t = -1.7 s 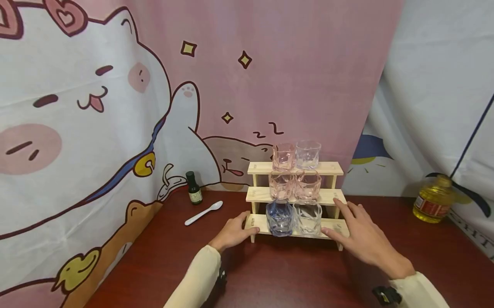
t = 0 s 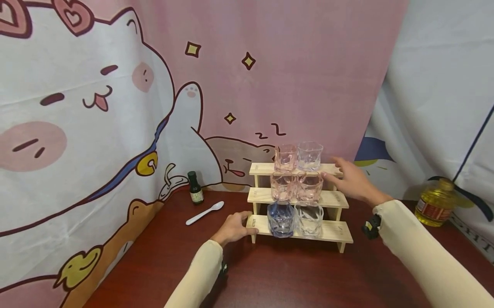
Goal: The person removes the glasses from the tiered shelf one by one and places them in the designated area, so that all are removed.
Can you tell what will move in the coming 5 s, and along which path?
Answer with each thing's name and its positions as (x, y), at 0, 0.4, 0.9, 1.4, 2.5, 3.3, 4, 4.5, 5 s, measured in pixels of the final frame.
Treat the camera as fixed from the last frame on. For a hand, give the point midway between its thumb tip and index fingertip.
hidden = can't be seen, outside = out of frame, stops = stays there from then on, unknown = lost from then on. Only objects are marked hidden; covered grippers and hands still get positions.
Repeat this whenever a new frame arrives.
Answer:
clear faceted glass: (310, 157) (310, 157) (309, 157) (310, 157) (310, 158) (326, 152) (346, 157) (359, 162) (366, 169)
right hand: (331, 165) (328, 157) (320, 148) (316, 147) (317, 147) (331, 140) (352, 144) (365, 149) (374, 159)

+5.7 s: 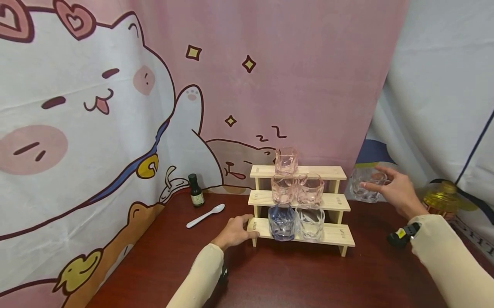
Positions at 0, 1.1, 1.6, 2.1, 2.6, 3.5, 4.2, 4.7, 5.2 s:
clear faceted glass: (367, 185) (364, 208) (361, 212) stops
right hand: (375, 175) (369, 199) (366, 205) (366, 207) (365, 206) (366, 207) (368, 201) (362, 178) (341, 164)

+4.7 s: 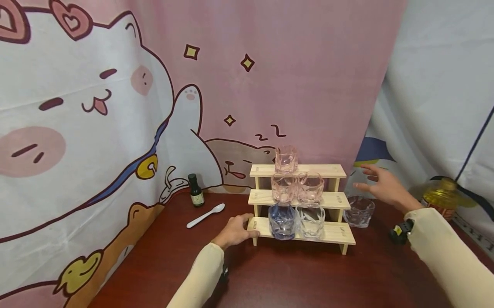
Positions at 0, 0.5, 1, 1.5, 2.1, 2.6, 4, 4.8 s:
pink faceted glass: (286, 159) (286, 159) (286, 159) (286, 159) (287, 160) (286, 160) (287, 158) (306, 148)
right hand: (362, 176) (341, 163) (324, 159) (309, 154) (299, 150) (293, 151) (293, 150) (311, 139)

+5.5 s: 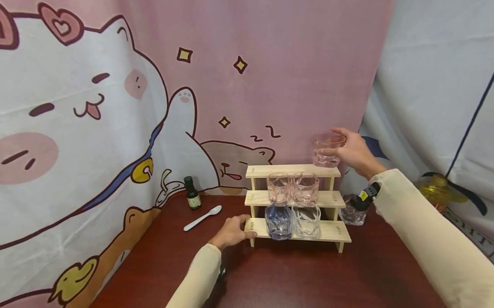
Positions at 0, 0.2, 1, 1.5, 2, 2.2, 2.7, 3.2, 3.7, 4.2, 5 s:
pink faceted glass: (327, 151) (335, 154) (361, 168) (369, 176) (378, 186) (383, 191) (391, 197) (390, 206) (389, 211) (386, 214) (384, 214)
right hand: (330, 138) (337, 140) (363, 156) (373, 165) (383, 175) (388, 179) (398, 187) (400, 195) (400, 202) (394, 205) (394, 207)

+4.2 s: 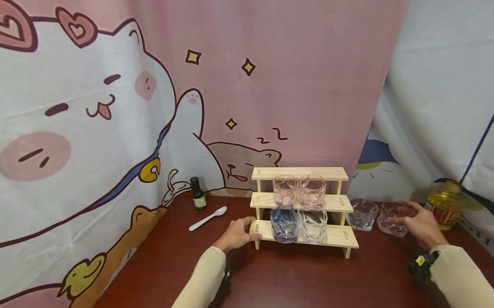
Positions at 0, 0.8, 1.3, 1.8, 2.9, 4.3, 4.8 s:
right hand: (403, 210) (403, 212) (400, 211) (398, 211) (382, 187) (321, 184) (317, 183)

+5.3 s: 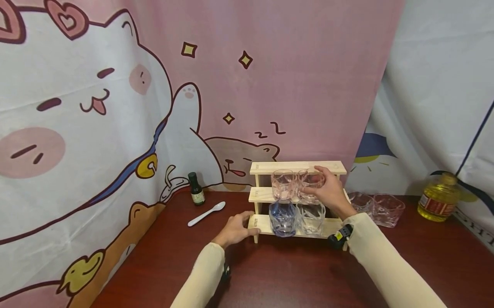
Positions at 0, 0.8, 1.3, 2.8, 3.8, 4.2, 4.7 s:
pink faceted glass: (310, 186) (322, 180) (342, 182) (394, 200) (424, 214) (426, 218) (422, 220)
right hand: (314, 176) (326, 170) (343, 171) (396, 189) (433, 201) (437, 207) (434, 211)

